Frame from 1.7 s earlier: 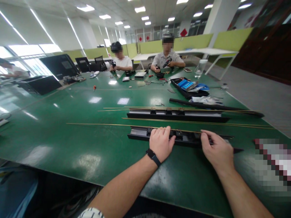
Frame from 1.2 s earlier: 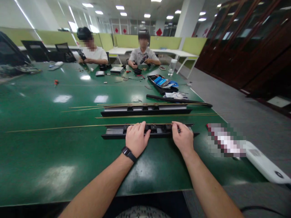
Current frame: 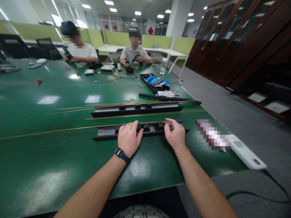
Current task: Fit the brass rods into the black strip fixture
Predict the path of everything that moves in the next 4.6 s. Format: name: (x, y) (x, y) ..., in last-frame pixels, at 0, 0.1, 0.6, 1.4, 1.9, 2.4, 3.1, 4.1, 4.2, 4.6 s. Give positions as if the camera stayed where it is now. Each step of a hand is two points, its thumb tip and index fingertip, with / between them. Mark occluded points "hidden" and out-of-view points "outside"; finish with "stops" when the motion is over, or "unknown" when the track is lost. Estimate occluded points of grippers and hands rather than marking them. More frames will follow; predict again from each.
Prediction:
long thin brass rod: (86, 127) (84, 128) (88, 127) (83, 128) (89, 127) (91, 127) (93, 127) (98, 127) (97, 126) (100, 127)
right hand: (168, 124)/(166, 119) (168, 124)/(166, 119) (165, 124)/(164, 120) (169, 122)/(166, 120) (171, 121)/(169, 119) (175, 121)/(172, 119) (173, 121)/(170, 120) (175, 120)/(172, 120) (172, 121)/(169, 120) (175, 120)/(172, 120)

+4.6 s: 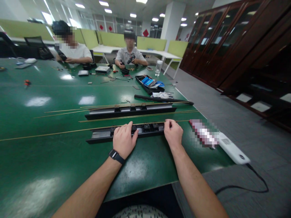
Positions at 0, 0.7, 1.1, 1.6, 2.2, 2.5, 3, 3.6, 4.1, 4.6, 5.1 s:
long thin brass rod: (93, 129) (96, 129) (101, 128) stops
right hand: (168, 121)/(165, 120) (165, 121)/(162, 121) (167, 121)/(164, 121) (160, 122)/(159, 121) (153, 125)/(160, 119) (147, 128)/(153, 129) (145, 128)/(149, 128) (152, 126)/(155, 127) (153, 127)/(157, 125) stops

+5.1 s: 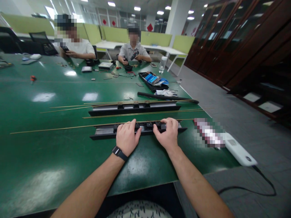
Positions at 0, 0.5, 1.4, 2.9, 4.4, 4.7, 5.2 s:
long thin brass rod: (104, 125) (104, 125) (104, 124) (118, 124) (136, 122) (140, 122) (144, 121)
right hand: (156, 124)/(160, 122) (148, 127)/(151, 125) (164, 120)/(163, 120) (167, 119)/(166, 121) (168, 120)/(166, 121) (171, 119)/(169, 121) (172, 119)/(170, 121)

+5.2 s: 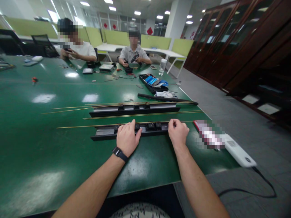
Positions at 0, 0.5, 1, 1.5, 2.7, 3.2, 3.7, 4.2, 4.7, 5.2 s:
long thin brass rod: (145, 122) (149, 122) (156, 122) (161, 122) (170, 122) (174, 122) (176, 121) (179, 122) (182, 121) (183, 122)

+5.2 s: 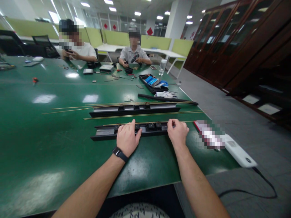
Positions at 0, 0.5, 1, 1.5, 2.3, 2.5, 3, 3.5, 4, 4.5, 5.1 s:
long thin brass rod: (184, 122) (185, 121) (187, 122) (187, 121) (189, 121) (189, 122) (191, 121) (191, 121) (192, 122) (193, 121) (187, 121)

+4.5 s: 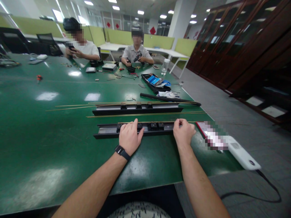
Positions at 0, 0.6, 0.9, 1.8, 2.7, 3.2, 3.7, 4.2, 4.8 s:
long thin brass rod: (196, 122) (191, 122) (189, 122) (177, 122) stops
right hand: (178, 121)/(177, 122) (172, 121)/(171, 122) (173, 121)/(173, 120) (167, 122)/(165, 122) stops

